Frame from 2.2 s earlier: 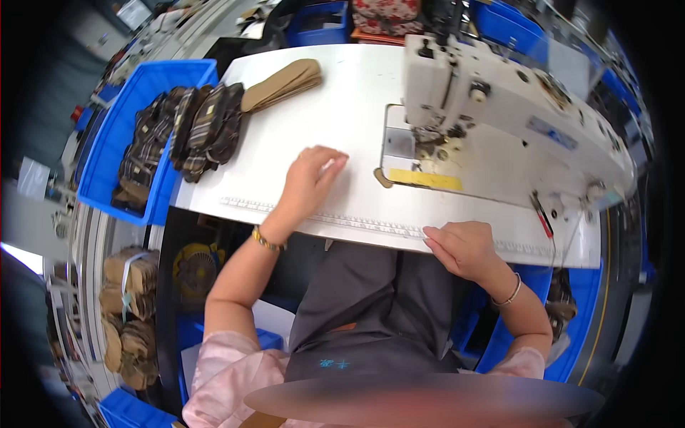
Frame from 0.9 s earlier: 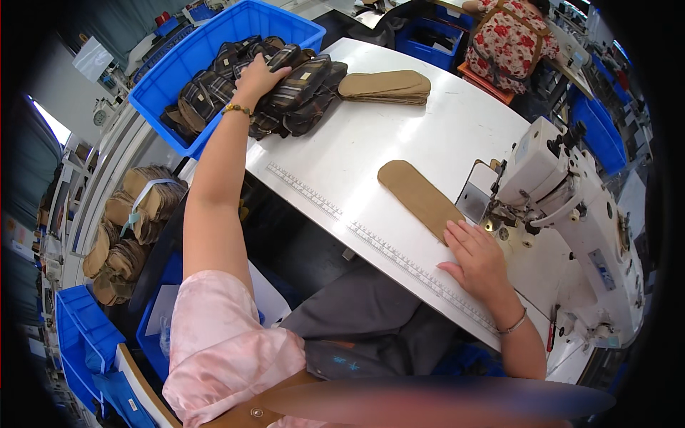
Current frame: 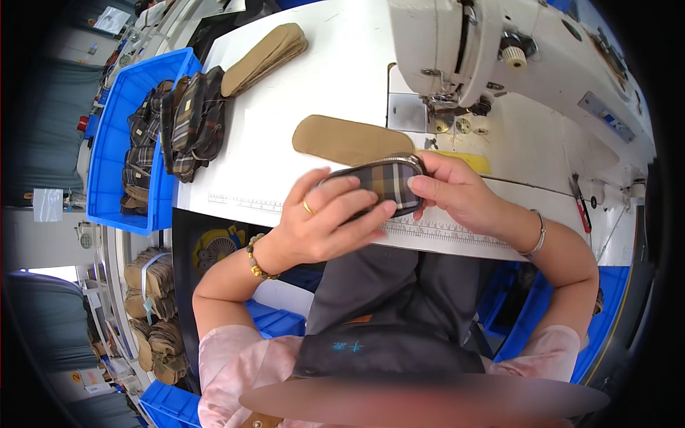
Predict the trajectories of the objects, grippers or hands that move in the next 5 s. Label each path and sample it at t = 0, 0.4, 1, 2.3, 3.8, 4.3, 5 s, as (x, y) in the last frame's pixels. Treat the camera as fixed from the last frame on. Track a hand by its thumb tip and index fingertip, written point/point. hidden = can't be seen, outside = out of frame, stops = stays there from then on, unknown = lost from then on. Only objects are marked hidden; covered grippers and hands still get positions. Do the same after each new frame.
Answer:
tan oval fabric panel: (353, 140) (353, 140) (353, 140) (353, 140) (281, 102) stops
dark plaid zippered pouch: (375, 187) (360, 218) (374, 220) (319, 199) (329, 144) stops
left hand: (371, 225)/(384, 204) (369, 180)/(375, 168) (378, 191)/(372, 192) (344, 161)/(335, 163) (389, 116)/(386, 106) (384, 109)/(381, 100) (385, 106)/(379, 99)
right hand: (408, 178)/(394, 183) (396, 205)/(392, 197) (397, 217)/(399, 206) (388, 194)/(384, 172) (407, 171)/(403, 154) (411, 167)/(399, 144) (413, 168)/(394, 138)

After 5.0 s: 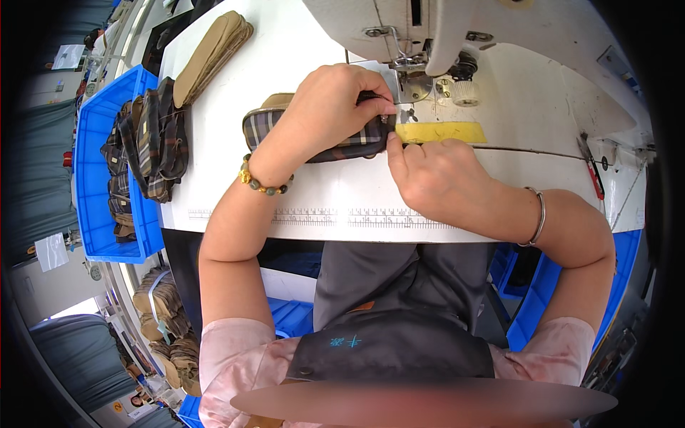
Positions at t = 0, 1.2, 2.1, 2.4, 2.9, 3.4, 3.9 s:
tan oval fabric panel: (277, 101) (274, 98) (277, 87) stops
dark plaid zippered pouch: (327, 144) (328, 128) (328, 118) (342, 105) (265, 113) stops
left hand: (386, 106)/(380, 99) (368, 80)/(372, 71) (365, 71)/(371, 61) (349, 79)/(346, 65) (365, 106)/(375, 89) (376, 100)/(375, 82) (373, 102)/(372, 85)
right hand: (414, 168)/(394, 138) (404, 135)/(407, 128) (406, 128)/(408, 125) (408, 128)/(410, 126) (410, 140)/(415, 137) (409, 136)/(412, 132) (408, 132)/(410, 130)

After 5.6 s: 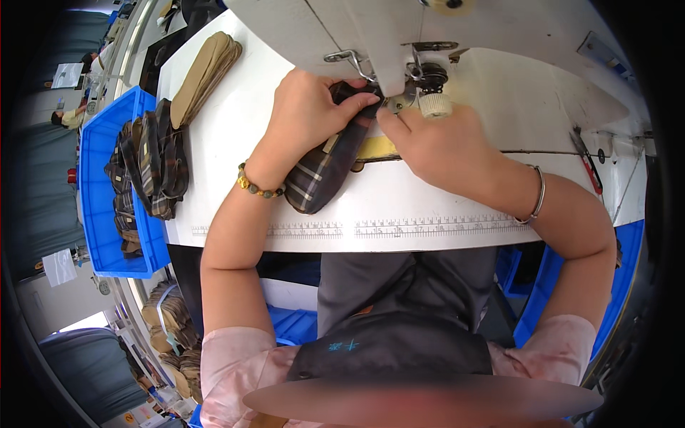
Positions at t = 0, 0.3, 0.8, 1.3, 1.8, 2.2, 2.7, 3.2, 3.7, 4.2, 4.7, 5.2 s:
tan oval fabric panel: hidden hidden (305, 179) (314, 174) (316, 188) (333, 214) (332, 160) (331, 105) (331, 108) (366, 208) (324, 125) (329, 127)
dark plaid zippered pouch: (330, 155) (336, 153) (352, 155) (351, 158) (354, 157) (367, 172) (373, 167) (365, 118) (365, 121) stops
left hand: (366, 99)/(357, 83) (372, 97)/(358, 84) (370, 94)/(353, 84) (372, 91)/(352, 84) (351, 113)/(357, 93) (370, 139)/(384, 115) (368, 133)/(384, 102) (363, 175)/(382, 144) (358, 188)/(377, 155) (342, 194)/(374, 156) (357, 195)/(378, 163) (371, 191)/(386, 161)
right hand: (403, 135)/(395, 119) (411, 129)/(409, 124) (413, 127)/(413, 126) (400, 174)/(392, 148) (395, 173)/(398, 165) (406, 180)/(408, 169) (409, 167)/(406, 152) (412, 216)/(412, 188) (408, 206)/(412, 187) (409, 209)/(403, 180) (405, 212)/(403, 193) (411, 228)/(418, 214)

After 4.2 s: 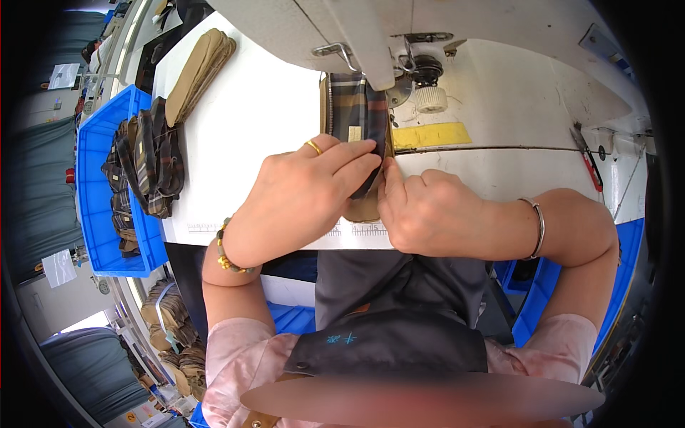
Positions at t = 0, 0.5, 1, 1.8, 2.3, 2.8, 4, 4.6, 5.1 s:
tan oval fabric panel: (362, 209) (318, 124) (323, 126) (319, 86) (319, 89) (320, 90) (364, 119) (372, 117) (376, 115)
dark plaid zippered pouch: (358, 123) (356, 121) (360, 123) (352, 86) (355, 94) (358, 96) (371, 91) stops
left hand: (337, 194)/(369, 156) (353, 195)/(374, 163) (367, 191)/(382, 161) (371, 141)/(386, 116) (360, 164)/(378, 130) (369, 151)/(380, 134) (365, 107)/(365, 95) (344, 100)/(358, 81) (353, 100)/(357, 80)
right hand: (406, 209)/(400, 180) (402, 212)/(400, 193) (408, 228)/(415, 214) (400, 179)/(400, 164) (404, 184)/(392, 159) (406, 198)/(398, 176) (393, 138)/(392, 132) (395, 95)/(400, 96) (398, 95)/(399, 95)

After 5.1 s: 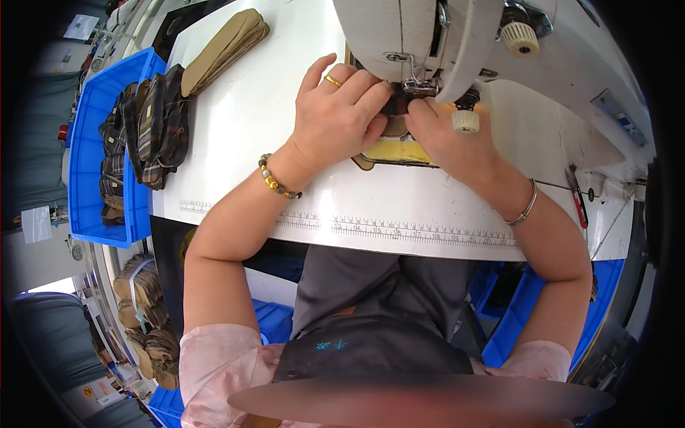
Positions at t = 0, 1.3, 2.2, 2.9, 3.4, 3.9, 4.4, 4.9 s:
tan oval fabric panel: (395, 126) (395, 135) (337, 62) (378, 133) (378, 134) (376, 127) (374, 119) (363, 105)
dark plaid zippered pouch: (395, 100) (352, 71) (395, 108) (390, 114) (393, 113) (390, 111) (382, 104) (378, 92)
left hand: (376, 108)/(386, 90) (380, 118)/(377, 103) (392, 134)/(400, 116) (378, 122)/(388, 113) (384, 124)/(393, 117) (388, 108)/(393, 98) (391, 99)/(391, 95) (328, 92)/(318, 91)
right hand: (418, 112)/(419, 112) (416, 121)/(414, 114) (415, 153)/(421, 150) (417, 157)/(412, 133) (408, 160)/(405, 139) (413, 148)/(412, 138) (414, 137)/(410, 129) (418, 120)/(410, 112)

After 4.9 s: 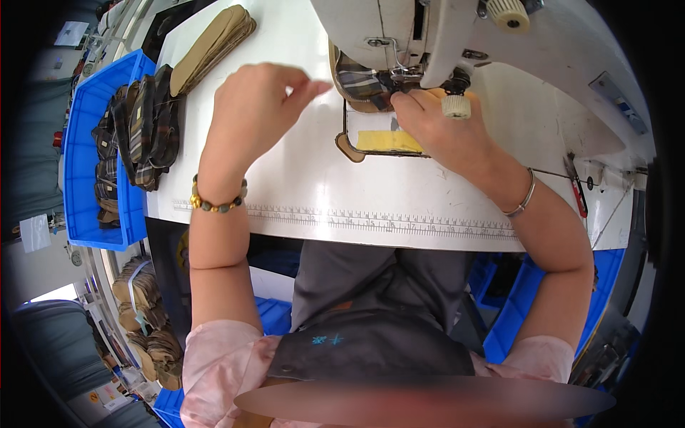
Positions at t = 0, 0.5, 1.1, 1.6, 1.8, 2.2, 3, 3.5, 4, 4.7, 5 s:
tan oval fabric panel: (349, 96) (346, 72) hidden hidden hidden hidden hidden hidden hidden hidden hidden
dark plaid zippered pouch: (364, 82) (367, 84) (371, 89) (376, 89) (378, 90) (365, 94) (360, 102) (357, 96) (358, 90) (348, 93) (349, 83)
left hand: (312, 85)/(303, 85) (354, 107)/(358, 96) (357, 113)/(359, 111) (357, 114)/(366, 113) (366, 105)/(371, 99) (371, 106)/(371, 90) (375, 104)/(374, 98) (364, 94)/(365, 82) (370, 92)/(370, 81) (364, 96)/(354, 80) (370, 95)/(373, 77)
right hand: (408, 109)/(398, 101) (404, 113)/(401, 109) (403, 115)/(404, 112) (410, 129)/(409, 126) (413, 134)/(414, 130) (413, 140)/(415, 137) (402, 150)/(400, 129) (396, 142)/(397, 130) (396, 141)/(397, 133) (396, 138)/(390, 120) (399, 144)/(393, 128)

